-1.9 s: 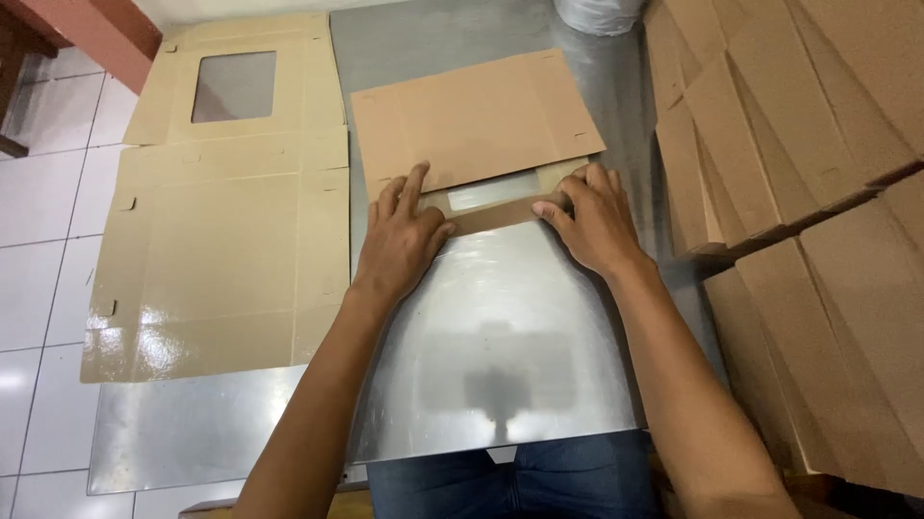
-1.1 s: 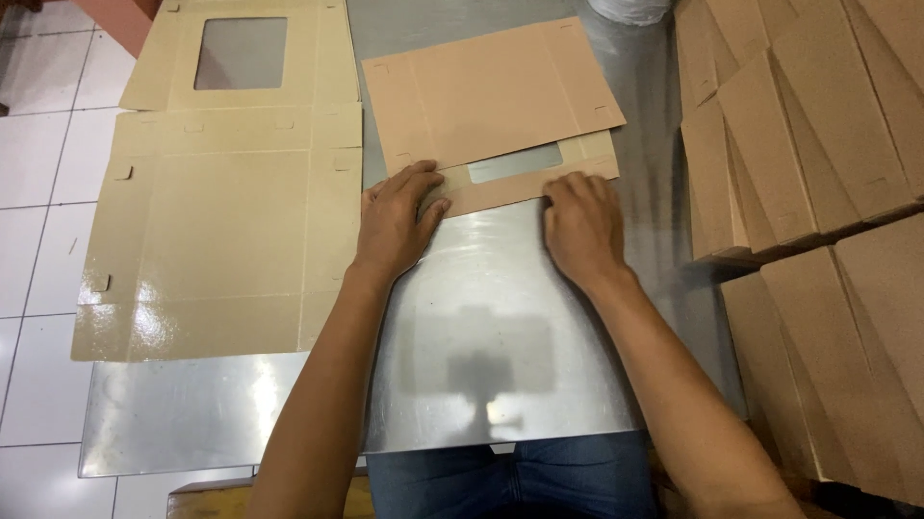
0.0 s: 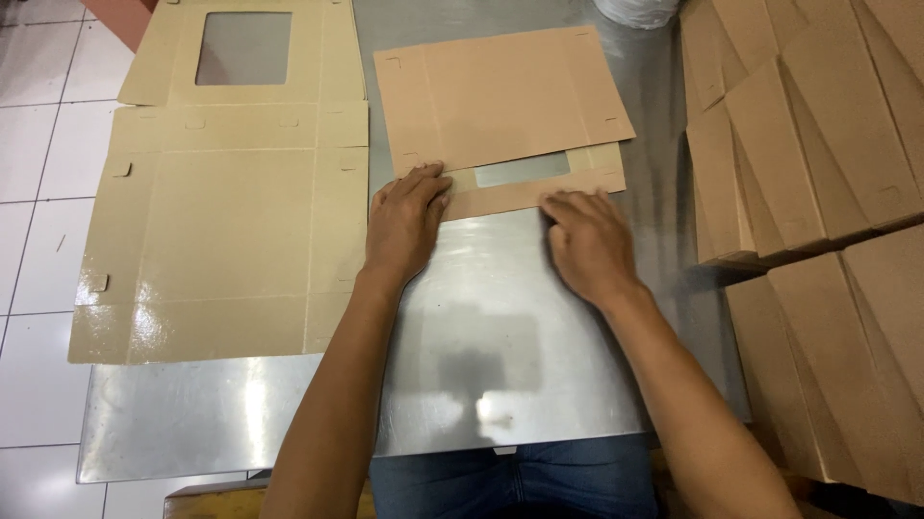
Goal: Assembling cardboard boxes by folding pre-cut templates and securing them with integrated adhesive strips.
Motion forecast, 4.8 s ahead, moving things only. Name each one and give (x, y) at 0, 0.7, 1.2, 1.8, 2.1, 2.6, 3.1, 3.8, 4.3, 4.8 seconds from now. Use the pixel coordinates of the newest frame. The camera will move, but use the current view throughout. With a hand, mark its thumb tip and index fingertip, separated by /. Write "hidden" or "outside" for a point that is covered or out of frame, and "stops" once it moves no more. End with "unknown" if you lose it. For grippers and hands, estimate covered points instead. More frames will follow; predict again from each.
left hand: (445, 197)/(451, 183) (574, 237)/(550, 196) (595, 232)/(589, 195) (498, 249)/(485, 216) (462, 251)/(458, 213) (446, 253)/(441, 201) (465, 252)/(454, 215) (549, 243)/(537, 202) (591, 237)/(592, 196) (481, 255)/(480, 216)
right hand: (560, 225)/(542, 206) (619, 213)/(608, 167) (620, 215)/(610, 163) (619, 217)/(602, 178) (596, 223)/(584, 183) (468, 253)/(451, 235) (565, 225)/(546, 208) (618, 215)/(599, 188) (617, 214)/(601, 186) (609, 210)/(602, 188)

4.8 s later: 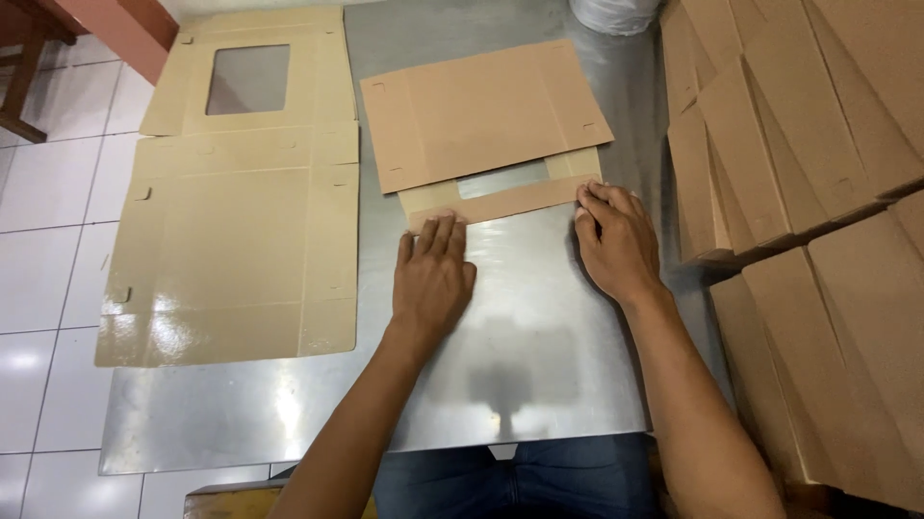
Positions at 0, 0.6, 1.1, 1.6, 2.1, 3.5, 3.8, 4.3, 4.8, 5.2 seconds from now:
windowed cardboard box template: (488, 130) (480, 153) (489, 181) (517, 196) (499, 146) (471, 163) (467, 170) (472, 179) (469, 190) (475, 167)
left hand: (461, 259)/(460, 222) (453, 286)/(458, 249) (443, 281)/(450, 265) (438, 230)/(431, 213) (391, 20)/(370, 45) (467, 319)/(457, 297) (466, 328)/(452, 294) (437, 319)/(453, 307) (415, 287)/(402, 266) (378, 178)/(379, 160)
right hand: (583, 211)/(577, 190) (498, 258)/(494, 248) (476, 288)/(478, 278) (480, 307)/(482, 287) (486, 312)/(481, 300) (581, 266)/(625, 227) (596, 267)/(624, 217) (621, 257)/(604, 241) (610, 257)/(607, 247) (625, 157)/(625, 182)

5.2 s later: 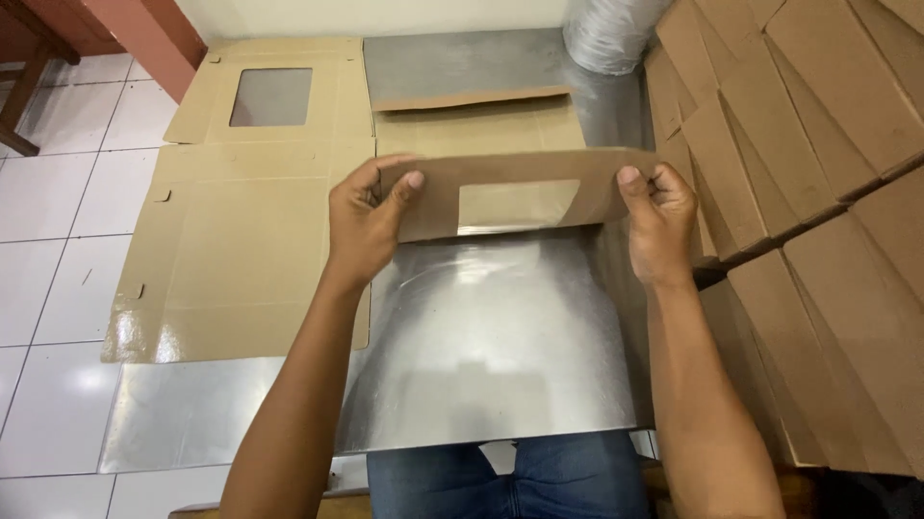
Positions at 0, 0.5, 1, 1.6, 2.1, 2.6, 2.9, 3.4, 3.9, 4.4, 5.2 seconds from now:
windowed cardboard box template: (498, 173) (496, 163) (490, 182) (488, 172) (490, 158) (490, 158) (492, 157) (494, 156) (505, 150) stops
left hand: (414, 178)/(414, 163) (411, 108)/(408, 92) (422, 152)/(407, 117) (460, 237)/(455, 207) (454, 223)/(458, 199) (452, 224)/(456, 202) (449, 227)/(459, 203) (450, 224)/(459, 200) (461, 218)/(459, 204) (589, 238)/(589, 203) (484, 249)/(479, 219)
right hand: (629, 169)/(629, 192) (586, 112)/(584, 128) (556, 155)/(566, 158) (549, 144)/(569, 131) (558, 224)/(551, 208) (473, 261)/(463, 246) (467, 264)/(455, 250) (576, 230)/(561, 216) (606, 220)/(591, 199) stops

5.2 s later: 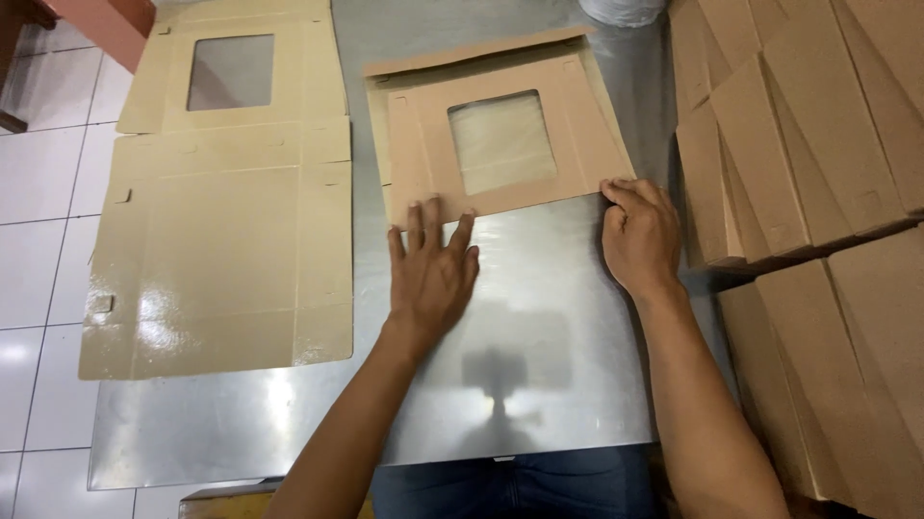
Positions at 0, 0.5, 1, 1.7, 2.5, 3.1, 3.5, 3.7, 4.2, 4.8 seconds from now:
windowed cardboard box template: (498, 130) (490, 132) (491, 132) (499, 137) (492, 209) (460, 175) (455, 167) (460, 164) (472, 171) (463, 183)
left hand: (473, 249)/(468, 213) (439, 252)/(437, 214) (438, 254)/(425, 213) (467, 272)/(455, 235) (505, 300)/(510, 273) (391, 330)/(408, 292) (403, 326)/(416, 264) (416, 330)/(426, 268) (428, 307)/(436, 277) (424, 319)/(429, 290)
right hand: (621, 207)/(602, 188) (541, 220)/(528, 212) (446, 240)/(431, 242) (603, 196)/(586, 192) (503, 171)/(535, 122) (500, 119)/(504, 76) (521, 94)/(527, 63) (490, 157)/(487, 119) (502, 230)/(501, 195) (498, 228)/(493, 206)

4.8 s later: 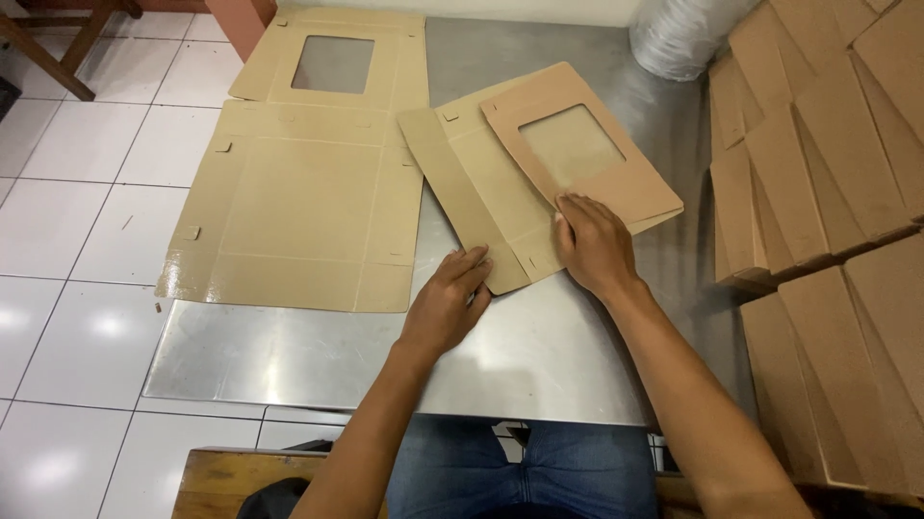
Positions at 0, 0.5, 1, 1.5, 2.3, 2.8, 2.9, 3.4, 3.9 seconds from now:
windowed cardboard box template: (537, 173) (543, 171) (562, 150) (539, 140) (542, 142) (537, 143) (535, 146) (532, 141) (521, 140)
left hand: (483, 287)/(492, 261) (497, 287)/(505, 266) (487, 280)/(495, 262) (463, 279)/(464, 273) (458, 253)/(445, 214) (446, 254)/(452, 239) stops
right hand: (558, 218)/(556, 200) (654, 167)/(646, 158) (731, 136)/(721, 120) (694, 65)/(710, 33) (500, 261)/(487, 258) (492, 270)/(486, 278) (486, 277)/(483, 286) (479, 276)/(480, 289) (497, 260)/(497, 272)

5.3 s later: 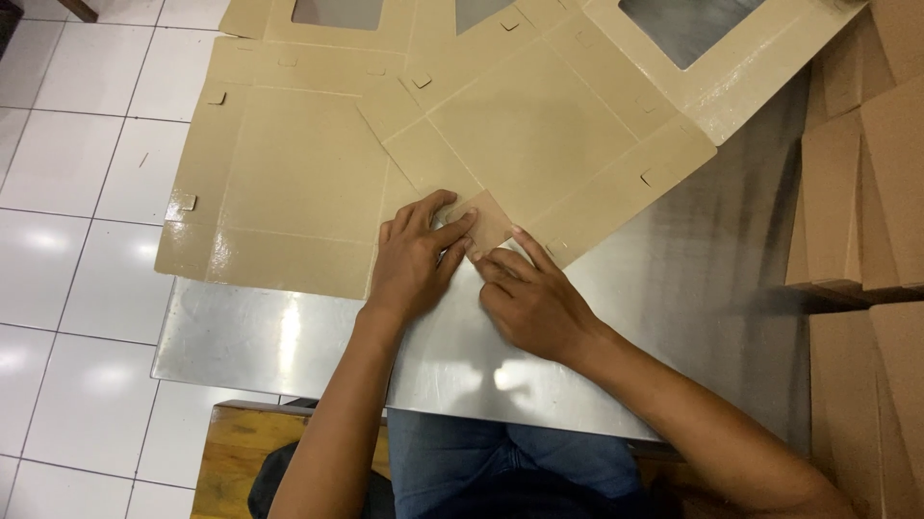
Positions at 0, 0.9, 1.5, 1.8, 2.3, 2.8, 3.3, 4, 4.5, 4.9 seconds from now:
windowed cardboard box template: (585, 108) (612, 100) (609, 103) (583, 117) (576, 114) stops
left hand: (467, 243)/(475, 220) (561, 285)/(518, 223) (539, 247)/(517, 224) (531, 247)/(517, 244) (510, 238)/(507, 220) stops
right hand: (484, 291)/(495, 300) (770, 165)/(755, 146) (692, 186)/(689, 152) (653, 186)/(671, 131) (612, 195)/(606, 166) (559, 238)/(550, 242) (548, 255)/(533, 259) (628, 176)/(618, 165) (598, 197)/(591, 196) (517, 270)/(516, 275)

